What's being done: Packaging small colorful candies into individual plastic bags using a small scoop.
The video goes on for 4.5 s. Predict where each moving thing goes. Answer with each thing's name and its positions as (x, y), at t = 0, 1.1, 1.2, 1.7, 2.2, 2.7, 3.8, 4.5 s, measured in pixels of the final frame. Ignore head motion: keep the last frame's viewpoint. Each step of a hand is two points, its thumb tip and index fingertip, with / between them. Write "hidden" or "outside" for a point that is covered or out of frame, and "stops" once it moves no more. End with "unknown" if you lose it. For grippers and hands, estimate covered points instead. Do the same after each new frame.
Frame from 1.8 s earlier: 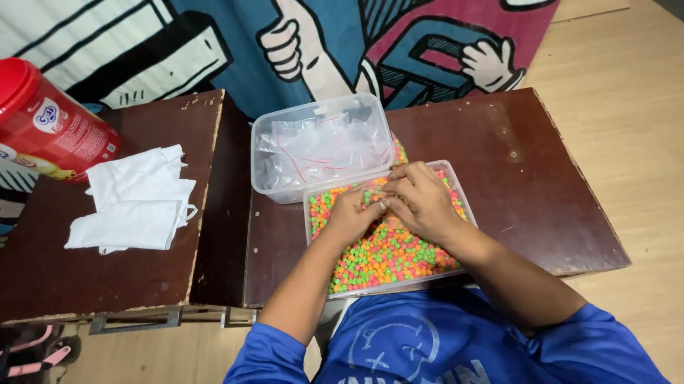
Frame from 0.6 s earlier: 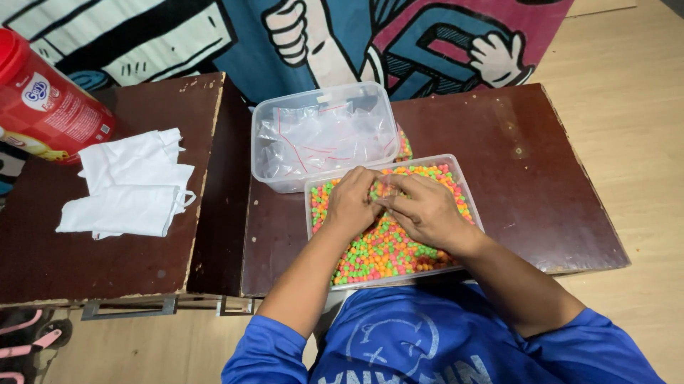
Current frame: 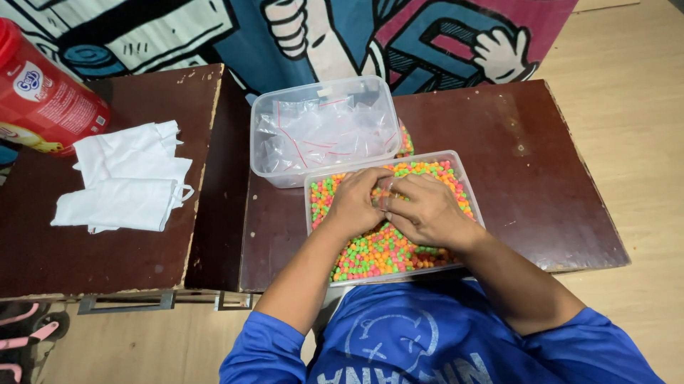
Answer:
small clear zip bag: (381, 194) (349, 171) (349, 171) (351, 174) (358, 176) (374, 184) (344, 170) (351, 173)
small clear plastic scoop: hidden (403, 211) (397, 206) (404, 183) (408, 184) (386, 182) (397, 193) (398, 177)
left hand: (396, 215)/(390, 178) (370, 172)/(353, 154) (372, 173)/(356, 153) (372, 175)/(356, 155) (380, 181)/(365, 162) (390, 193)/(371, 175) (364, 165)/(350, 154) (374, 175)/(356, 160)
right hand: (382, 212)/(384, 208) (414, 213)/(421, 210) (411, 206)/(419, 205) (420, 180)/(415, 182) (427, 175)/(427, 177) (405, 175)/(408, 177) (408, 187)/(416, 185) (418, 169)/(424, 172)

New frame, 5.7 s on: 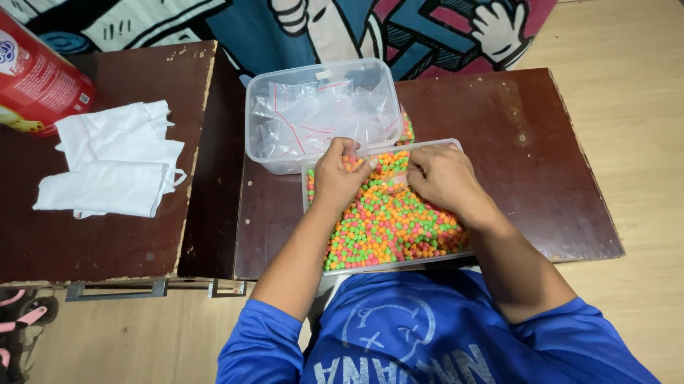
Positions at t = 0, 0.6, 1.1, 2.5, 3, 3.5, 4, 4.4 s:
small clear zip bag: (352, 161) (379, 176) (356, 162) (360, 162) (351, 158) (365, 167) (363, 160) (351, 155)
small clear plastic scoop: (397, 183) (388, 173) (404, 147) (395, 145) (390, 190) (402, 159) (416, 153) (390, 192)
left hand: (375, 163)/(356, 149) (386, 185)/(377, 166) (378, 165)/(362, 149) (379, 170)/(364, 153) (374, 159)/(358, 146) (383, 173)/(365, 156) (383, 172)/(363, 155) (370, 160)/(359, 139)
right hand: (410, 174)/(419, 173) (394, 166)/(407, 172) (423, 145)/(424, 143) (420, 144)/(424, 142) (400, 185)/(405, 184) (427, 155)/(432, 155) (436, 150)/(440, 148) (407, 186)/(408, 185)

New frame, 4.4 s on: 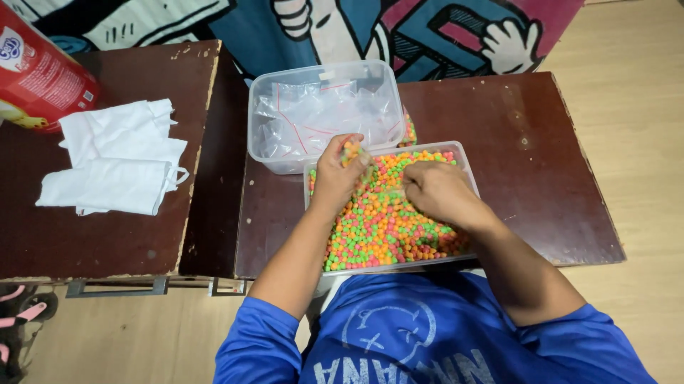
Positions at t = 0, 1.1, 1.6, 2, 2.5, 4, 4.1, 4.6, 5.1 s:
small clear zip bag: (354, 156) (362, 161) (361, 163) (368, 167) (384, 179) (390, 187) stops
small clear plastic scoop: (392, 193) (406, 179) (409, 176) (407, 171) (398, 172) hidden hidden hidden hidden
left hand: (373, 161)/(362, 139) (387, 171)/(368, 148) (384, 170)/(367, 148) (388, 180)/(372, 155) (391, 184)/(382, 166) (381, 167)/(383, 168) (378, 166)/(381, 166) (382, 173)/(382, 173) (383, 176)/(383, 175)
right hand: (409, 187)/(411, 187) (422, 174)/(421, 170) (426, 171)/(427, 169) (428, 168)/(432, 170) (416, 160)/(423, 167) (405, 170)/(406, 171) stops

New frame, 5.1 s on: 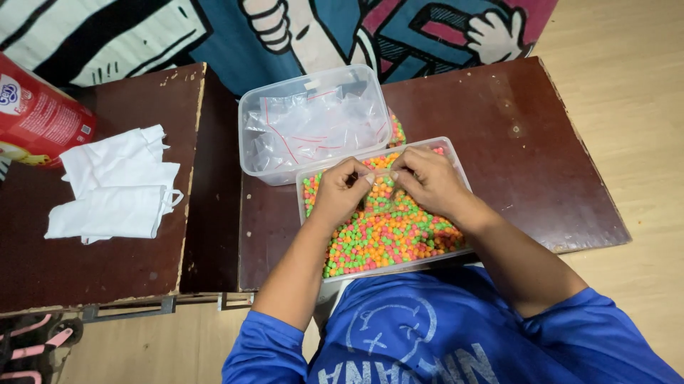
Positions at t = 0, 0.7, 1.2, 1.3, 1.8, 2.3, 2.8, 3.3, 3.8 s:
small clear zip bag: (382, 191) (383, 192) (439, 99) (447, 87) (394, 110) (399, 118) stops
left hand: (372, 178)/(372, 177) (369, 176)/(368, 177) (361, 165)/(352, 154) (359, 163)/(353, 156) (358, 162)/(353, 159) (352, 159)/(348, 157) (283, 146)/(280, 142) (311, 141)/(312, 119) (298, 136)/(284, 114)
right hand: (392, 173)/(395, 173) (395, 171)/(399, 174) (479, 102)/(480, 106) (483, 87)/(487, 89) (401, 101)/(405, 104) (415, 83)/(407, 87) (406, 188)/(405, 180) (408, 187)/(410, 184) (408, 186)/(411, 185)

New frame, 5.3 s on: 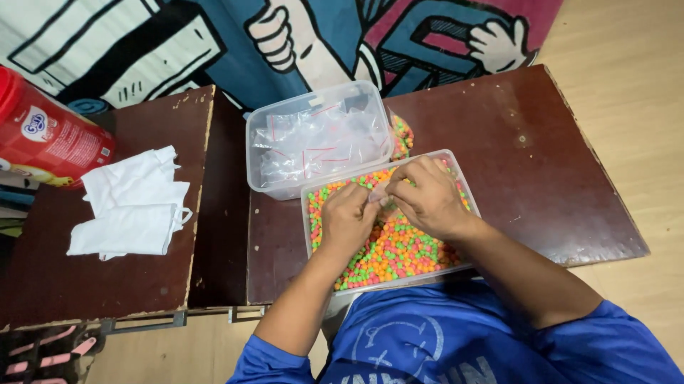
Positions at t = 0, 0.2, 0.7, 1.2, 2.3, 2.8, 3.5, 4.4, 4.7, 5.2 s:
small clear plastic scoop: (389, 215) (389, 215) hidden hidden hidden hidden (393, 206) (331, 227) (337, 224) (387, 211)
small clear zip bag: (378, 194) (378, 193) (379, 195) (385, 211) (373, 204) (368, 200) (345, 188) (298, 178) (289, 181) (329, 183)
left hand: (376, 199)/(369, 206) (376, 196)/(371, 202) (375, 199)/(367, 204) (390, 207)/(387, 190) (385, 205)/(371, 187) (388, 206)/(366, 185) (373, 191)/(347, 173) (322, 173)/(299, 156) (314, 173)/(292, 160) (353, 182)/(331, 166)
right hand: (389, 190)/(390, 190) (389, 193)/(392, 192) (385, 201)/(389, 204) (379, 238)/(371, 222) (374, 230)/(379, 219) (384, 222)/(380, 205) (415, 203)/(418, 200) (339, 209)/(348, 214) (352, 208)/(361, 213) (398, 199)/(410, 197)

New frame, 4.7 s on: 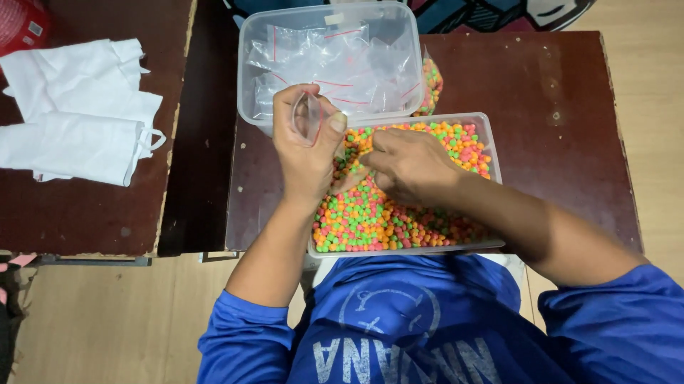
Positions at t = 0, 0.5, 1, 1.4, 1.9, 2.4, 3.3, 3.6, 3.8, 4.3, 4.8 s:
small clear plastic scoop: (351, 179) (402, 171) (476, 212) (422, 170) (416, 170) (426, 159) (440, 118) (411, 151) (419, 151) (426, 143) (405, 152)
small clear zip bag: (308, 117) (350, 128) (357, 130) (353, 129) (381, 146) (390, 151) (383, 140) (375, 136) (375, 135) (378, 138) (393, 150)
left hand: (344, 113)/(315, 89) (381, 133)/(356, 106) (386, 135)/(363, 111) (382, 134)/(361, 112) (400, 158)/(379, 128) (402, 161)/(387, 135) (405, 159)/(378, 120) (393, 151)/(369, 119) (391, 148)/(368, 118) (395, 151)/(371, 121) (409, 170)/(389, 133)
right hand: (373, 163)/(381, 170) (421, 159)/(433, 160) (477, 188)/(495, 190) (444, 153)/(454, 155) (436, 162)/(442, 165) (462, 148)/(460, 152) (474, 117)/(475, 118) (435, 145)/(434, 145) (443, 142)/(448, 143) (458, 137)/(459, 141) (421, 148)/(418, 148)

